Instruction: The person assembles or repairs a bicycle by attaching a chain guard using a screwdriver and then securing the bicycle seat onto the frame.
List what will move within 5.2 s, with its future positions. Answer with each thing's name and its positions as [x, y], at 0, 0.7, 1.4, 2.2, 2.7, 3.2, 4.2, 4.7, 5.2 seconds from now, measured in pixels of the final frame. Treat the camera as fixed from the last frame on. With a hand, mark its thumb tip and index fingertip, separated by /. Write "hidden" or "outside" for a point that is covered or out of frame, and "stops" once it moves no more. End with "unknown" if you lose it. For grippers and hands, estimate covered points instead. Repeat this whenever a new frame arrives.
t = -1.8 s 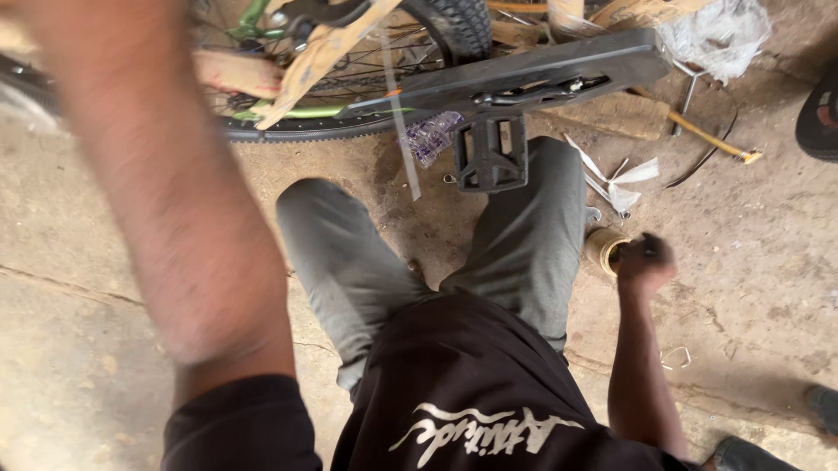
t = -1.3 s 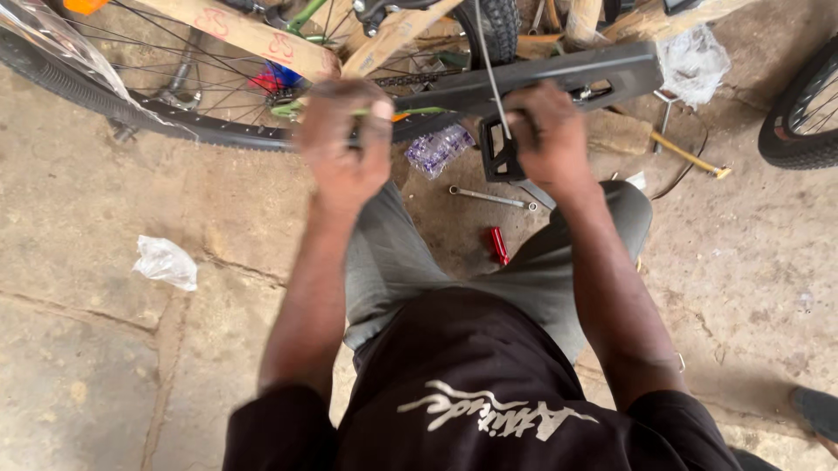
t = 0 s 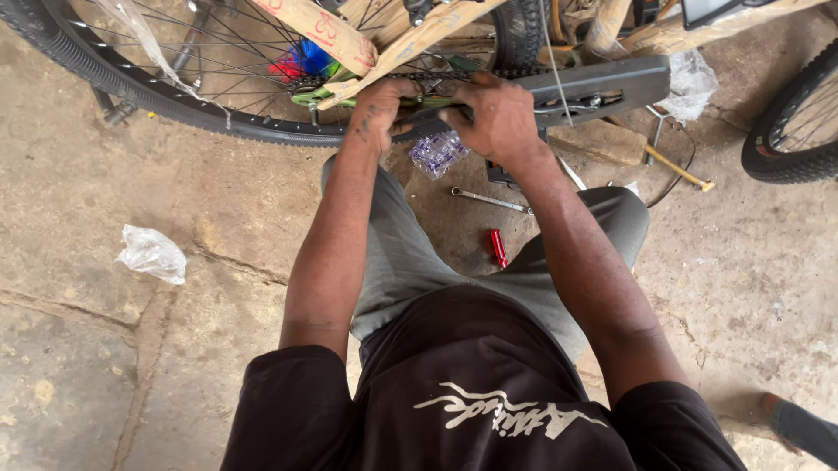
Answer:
black plastic chain guard: [557, 94] [565, 81] [560, 79] [559, 77] [558, 74] [556, 76] [548, 76] [543, 72] [533, 85]
left hand: [414, 85]/[417, 88] [426, 101]/[428, 79] [436, 97]/[441, 78] [438, 94]/[446, 79] [436, 98]/[446, 81] [438, 95]/[446, 80] [434, 94]/[443, 78] stops
right hand: [443, 116]/[460, 102] [425, 77]/[439, 59] [455, 77]/[443, 79] [459, 80]/[432, 69] [454, 83]/[429, 74] [453, 82]/[431, 72] [460, 79]/[440, 76] [450, 77]/[437, 70] [452, 154]/[442, 147]

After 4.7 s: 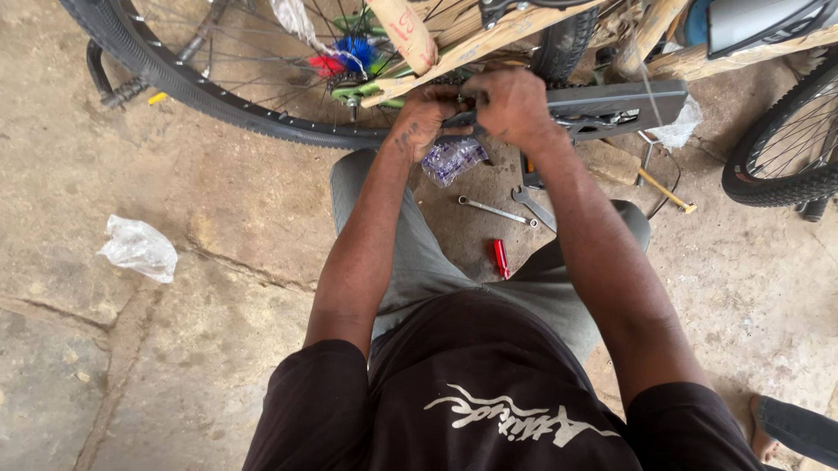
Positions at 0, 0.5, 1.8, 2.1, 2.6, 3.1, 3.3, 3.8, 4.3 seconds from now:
black plastic chain guard: [576, 106] [565, 116] [560, 118] [573, 124] stops
small metal screw with washer: hidden hidden hidden hidden [435, 158] [439, 169] [440, 167] [446, 153] [451, 145]
left hand: [463, 106]/[467, 92] [461, 108]/[465, 94] [422, 106]/[422, 96] [379, 113]/[376, 106] [431, 171]/[426, 163] [437, 172]/[433, 166] [438, 170]/[432, 164] [437, 155]/[440, 148] [439, 140]/[431, 116]
right hand: [481, 97]/[469, 89] [479, 167]/[471, 159] [461, 224]/[456, 219] [464, 221]/[458, 210] [445, 162]/[450, 146] [446, 170]/[438, 160] [447, 175]/[441, 160] [450, 158]/[451, 144] [456, 150]/[459, 140]

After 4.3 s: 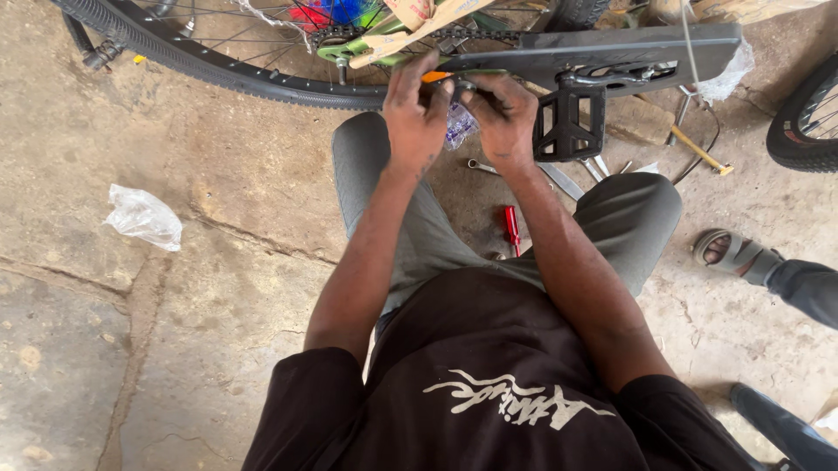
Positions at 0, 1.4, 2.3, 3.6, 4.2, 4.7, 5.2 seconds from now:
black plastic chain guard: [597, 55] [581, 25] [582, 36] [582, 40] [577, 30] [559, 29] [496, 31]
small metal screw with washer: [460, 89] hidden hidden [480, 64] [476, 55] hidden hidden
left hand: [446, 84]/[435, 56] [459, 66]/[460, 50] [471, 77]/[470, 62] [463, 68]/[468, 51] [466, 69]/[471, 46] [463, 64]/[467, 37] [250, 180]/[241, 175]
right hand: [465, 95]/[468, 82] [481, 66]/[481, 57] [482, 74]/[486, 65] [481, 73]/[486, 65] [479, 56]/[492, 28] [481, 57]/[476, 33] [468, 32]/[451, 28]

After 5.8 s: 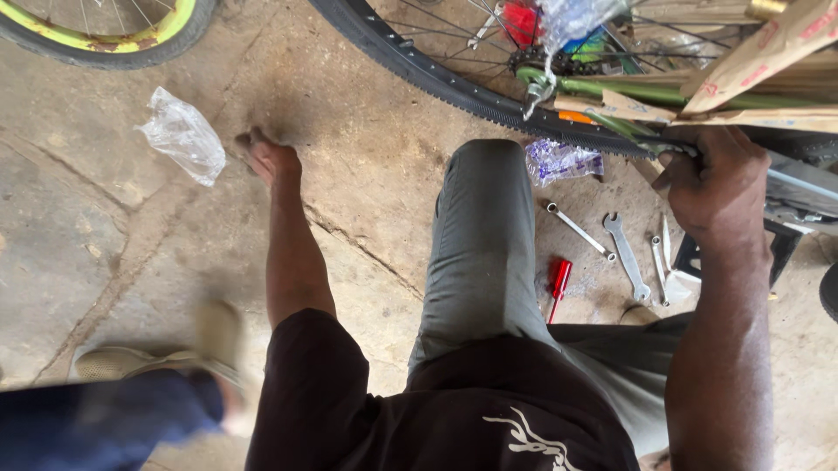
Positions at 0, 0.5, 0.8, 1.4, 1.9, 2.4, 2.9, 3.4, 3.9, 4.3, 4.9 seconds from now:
black plastic chain guard: [801, 183] [807, 186] outside outside outside outside outside outside outside outside outside
left hand: [275, 148]/[266, 133] [275, 144]/[268, 135] [325, 141]/[330, 139] [683, 161]/[676, 153] [674, 156]/[664, 155] [665, 159]/[656, 165] [666, 181]/[665, 178] [652, 196]/[678, 180] [644, 196]/[672, 185] [641, 196]/[672, 183] [627, 190]/[660, 180]
right hand: [681, 152]/[676, 140] [678, 151]/[677, 135] [678, 169]/[695, 159] [682, 197]/[711, 185] [691, 205]/[727, 194] [681, 204]/[719, 189] [681, 208]/[724, 191] [688, 219]/[730, 226] [674, 211]/[655, 212] [671, 211]/[659, 215] [670, 209]/[653, 208]

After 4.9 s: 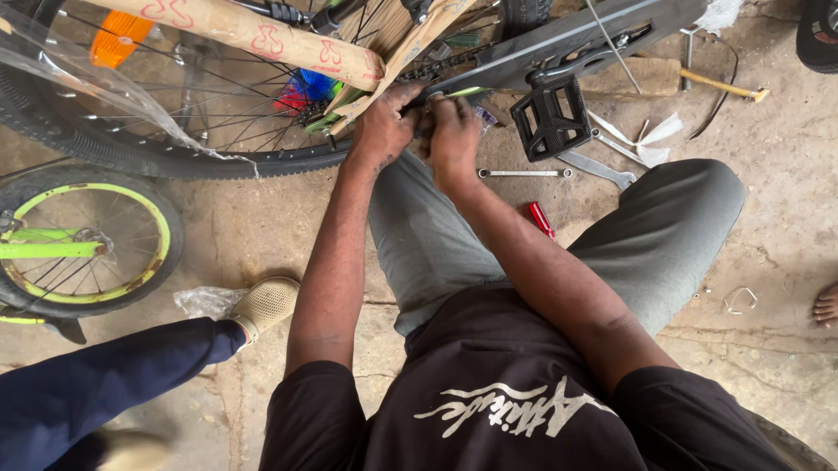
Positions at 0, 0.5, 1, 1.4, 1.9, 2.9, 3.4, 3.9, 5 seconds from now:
black plastic chain guard: [566, 43] [564, 47] [544, 45] [521, 32] [530, 35] [518, 50] [460, 62] stops
red-handled screwdriver: [540, 220] [540, 220] [523, 208] [509, 197] [491, 184] [454, 184] [427, 218] [451, 231] [423, 218]
small metal screw with washer: [435, 97] [435, 103] [386, 107] stops
left hand: [414, 112]/[426, 83] [414, 115]/[425, 86] [426, 120]/[417, 91] [414, 111]/[404, 92] [419, 109]/[408, 81] [423, 101]/[406, 91] [382, 170]/[388, 160] [360, 189]/[370, 186] [409, 200]/[413, 190]
right hand: [440, 97]/[431, 108] [445, 98]/[432, 115] [520, 208]/[529, 199] [500, 206]/[501, 197] [502, 247]/[493, 218] [472, 246]/[473, 200] [447, 249]/[439, 243] [457, 253]/[461, 223] [451, 228]/[446, 222]

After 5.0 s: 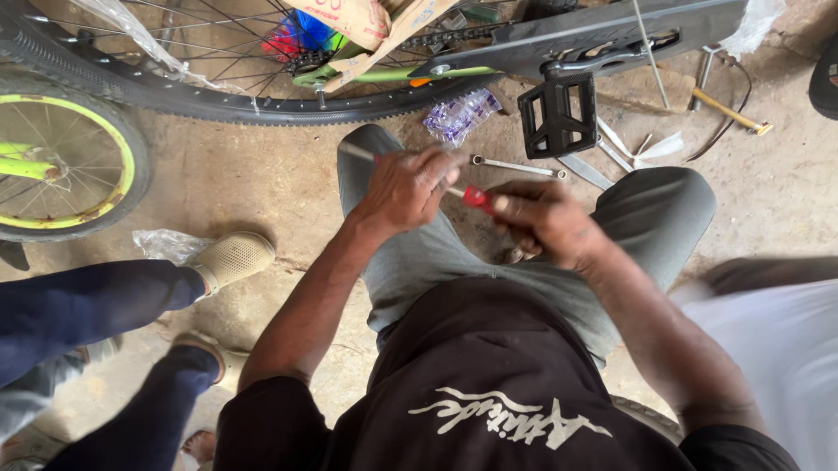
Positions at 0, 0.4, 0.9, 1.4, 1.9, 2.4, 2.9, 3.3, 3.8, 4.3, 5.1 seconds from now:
black plastic chain guard: [589, 39] [589, 39] [579, 3] [572, 8] [577, 4] outside outside outside outside outside [602, 6]
red-handled screwdriver: [461, 194] [492, 159] [473, 151] [469, 153] [465, 160] [462, 158] [466, 156] [467, 156] [460, 154] [461, 148] [457, 154]
left hand: [454, 171]/[461, 162] [432, 85]/[416, 44] [461, 54]/[448, 32] [462, 55]/[448, 34] [460, 55]/[444, 35] [461, 59]/[451, 34] [461, 56]/[453, 37] [463, 58]/[455, 36] [460, 55]/[452, 34] stops
right hand: [492, 212]/[484, 204] [497, 205]/[498, 181] [474, 213]/[496, 177] [465, 210]/[486, 179] [488, 196]/[473, 193] [478, 192]/[461, 186] [484, 189]/[461, 182] [495, 180]/[462, 179] [471, 193]/[472, 178] [479, 178]/[468, 174] [487, 178]/[448, 175]

